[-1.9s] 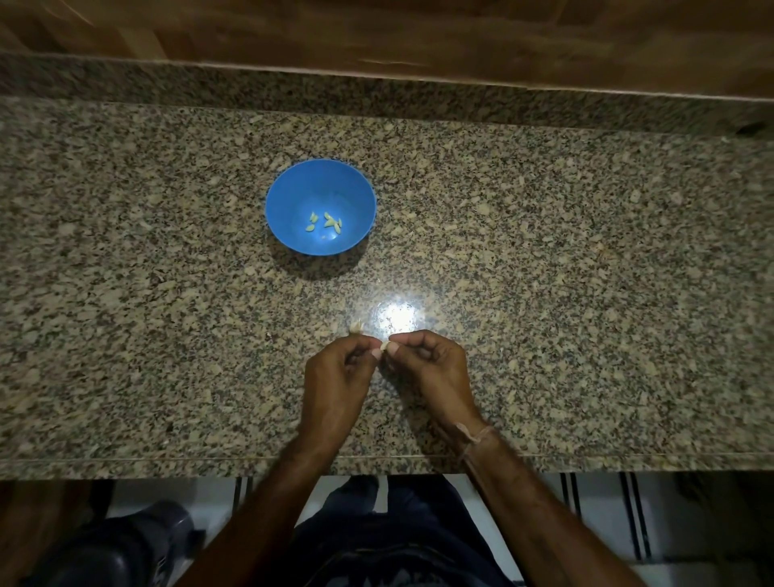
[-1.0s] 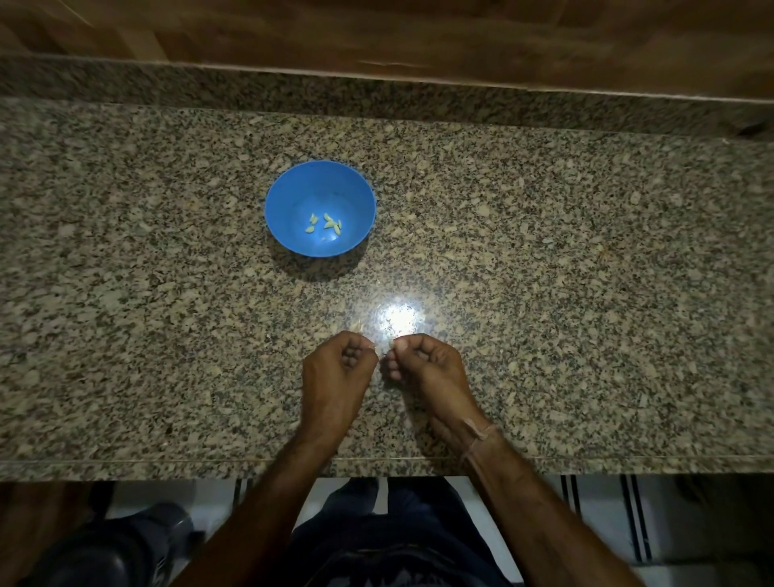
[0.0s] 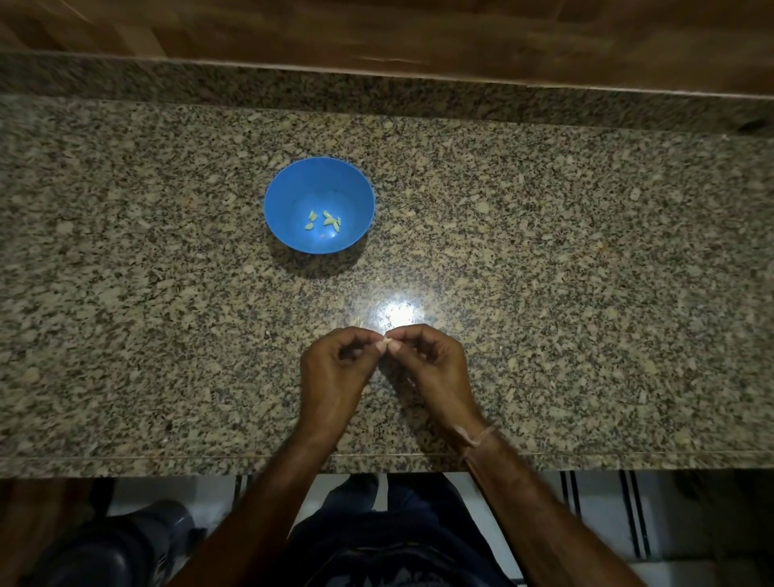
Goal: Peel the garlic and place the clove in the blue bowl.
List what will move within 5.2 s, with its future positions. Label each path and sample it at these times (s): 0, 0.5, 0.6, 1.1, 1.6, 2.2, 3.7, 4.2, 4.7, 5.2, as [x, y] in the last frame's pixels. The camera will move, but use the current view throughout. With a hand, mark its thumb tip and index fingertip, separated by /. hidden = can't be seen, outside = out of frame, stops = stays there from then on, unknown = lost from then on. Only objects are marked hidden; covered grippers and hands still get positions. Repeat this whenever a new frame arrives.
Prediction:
small pale garlic clove: [386, 341] [386, 342] [384, 341] [389, 342] [390, 342] hidden [319, 341] stops
unpeeled garlic chunk: [355, 328] [355, 328] [355, 328] [355, 328] [355, 328] [355, 328] [355, 328] [355, 328] [354, 331] [367, 299]
left hand: [380, 343]/[383, 340] [385, 338]/[386, 339] [383, 339]/[386, 339] [374, 340]/[380, 344] [379, 340]/[387, 335] [368, 345]/[377, 347] [354, 383]/[339, 362] [360, 396]/[337, 371] [359, 404]/[337, 386] [361, 405]/[325, 390]
right hand: [395, 346]/[390, 340] [395, 342]/[390, 331] [392, 344]/[389, 332] [396, 346]/[390, 330] [398, 347]/[392, 341] [394, 352]/[397, 341] [389, 365]/[411, 314] [395, 380]/[409, 327] [363, 338]/[350, 331] [416, 393]/[430, 337]

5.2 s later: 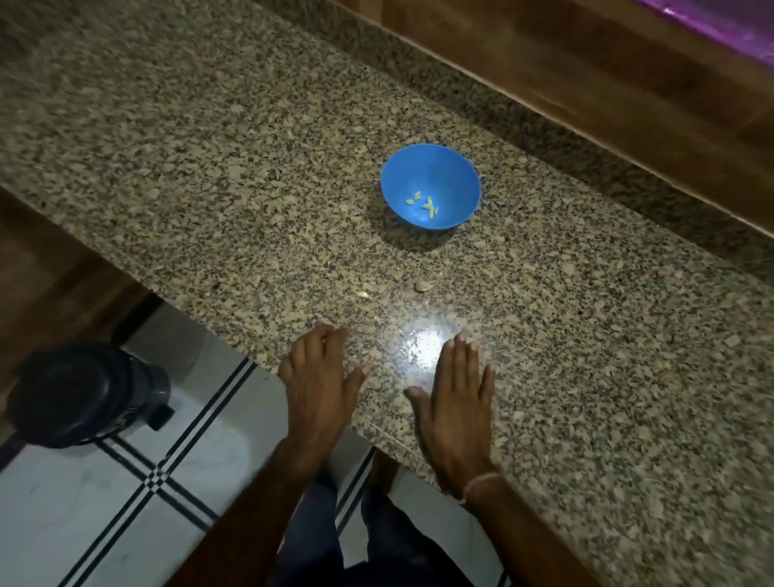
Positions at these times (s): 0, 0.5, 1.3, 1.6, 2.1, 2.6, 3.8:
left hand: [367, 363]/[346, 332] [350, 364]/[341, 341] [361, 331]/[370, 347] [335, 338]/[340, 360] [323, 341]/[330, 367] [313, 343]/[320, 369] [207, 367]/[199, 399]
right hand: [419, 381]/[459, 343] [392, 369]/[383, 342] [414, 358]/[402, 348] [420, 355]/[451, 312] [388, 356]/[400, 313] [368, 357]/[403, 315] [263, 382]/[251, 383]

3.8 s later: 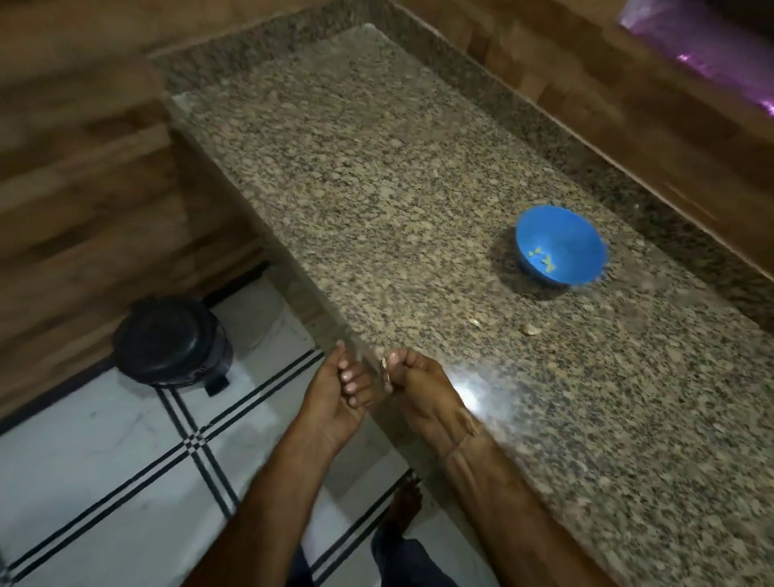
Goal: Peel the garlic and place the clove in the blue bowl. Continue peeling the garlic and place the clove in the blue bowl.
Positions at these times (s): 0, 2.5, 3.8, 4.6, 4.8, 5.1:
left hand: [346, 344]/[344, 367] [129, 323]/[150, 329] [441, 366]/[446, 341] [459, 329]/[479, 327] [503, 301]/[511, 304] [554, 255]/[561, 250]
right hand: [385, 372]/[385, 368] [152, 336]/[158, 327] [485, 388]/[482, 376] [512, 366]/[549, 350] [513, 364]/[557, 343] [513, 361]/[565, 334]

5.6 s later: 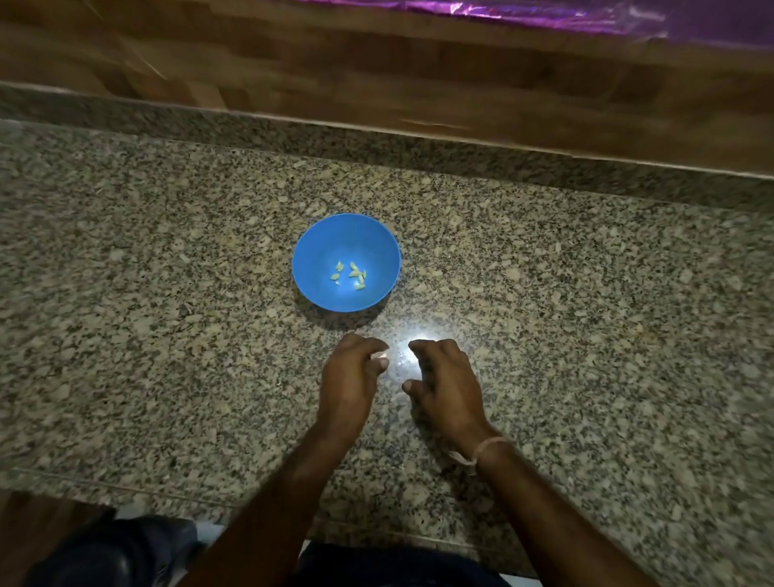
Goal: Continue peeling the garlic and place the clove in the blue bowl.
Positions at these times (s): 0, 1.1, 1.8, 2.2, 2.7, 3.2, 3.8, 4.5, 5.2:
unpeeled garlic chunk: [380, 356] [405, 379] [403, 377] [387, 378] [367, 380] stops
small garlic clove with papery skin: hidden hidden hidden [404, 408] hidden hidden [385, 422] [392, 426] [402, 417]
left hand: [379, 359]/[385, 349] [401, 372]/[408, 366] [399, 373]/[406, 370] [373, 377]/[373, 368] [376, 434]/[362, 399] [376, 432]/[368, 393] [375, 418]/[382, 420] [385, 417]/[395, 431] [397, 415]/[401, 419]
right hand: [403, 382]/[410, 343] [408, 380]/[402, 372] [411, 375]/[402, 378] [410, 400]/[408, 413] [401, 414]/[402, 425] [403, 415]/[401, 423] [389, 428]/[386, 423] [399, 423]/[397, 423] [408, 422]/[408, 423]

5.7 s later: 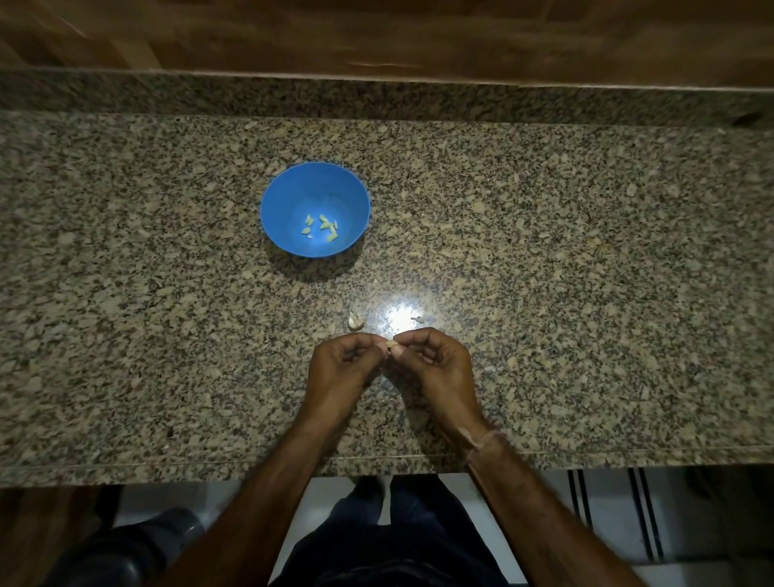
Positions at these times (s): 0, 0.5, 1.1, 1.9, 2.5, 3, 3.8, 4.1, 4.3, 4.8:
left hand: [382, 347]/[390, 345] [384, 353]/[383, 360] [379, 344]/[387, 337] [378, 343]/[364, 328] [385, 336]/[390, 343] [378, 345]/[382, 361] [381, 339]/[382, 361] [376, 338]/[376, 361] [379, 339]/[377, 365] [374, 345]/[379, 354]
right hand: [397, 351]/[398, 346] [403, 346]/[400, 345] [394, 349]/[395, 341] [387, 351]/[386, 342] [394, 348]/[394, 348] [393, 351]/[391, 359] [393, 343]/[394, 362] [394, 348]/[399, 371] [398, 348]/[400, 370] [390, 348]/[390, 355]

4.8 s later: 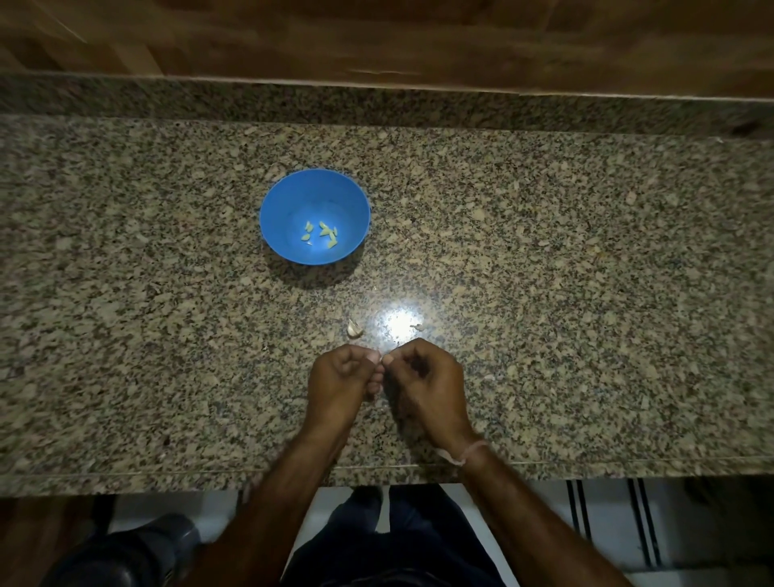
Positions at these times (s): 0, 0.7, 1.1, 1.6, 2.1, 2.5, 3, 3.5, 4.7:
left hand: [373, 354]/[378, 363] [375, 358]/[381, 357] [372, 359]/[379, 355] [378, 351]/[395, 358] [385, 355]/[393, 353] [377, 357]/[388, 345] [382, 360]/[386, 353] [385, 357]/[389, 359] [391, 357]/[392, 355]
right hand: [390, 357]/[390, 364] [394, 356]/[388, 361] [386, 361]/[381, 363] [387, 357]/[379, 361] [395, 360]/[383, 369] [402, 355]/[396, 358] [393, 365]/[393, 353] [392, 361]/[396, 350] [397, 364]/[403, 350]

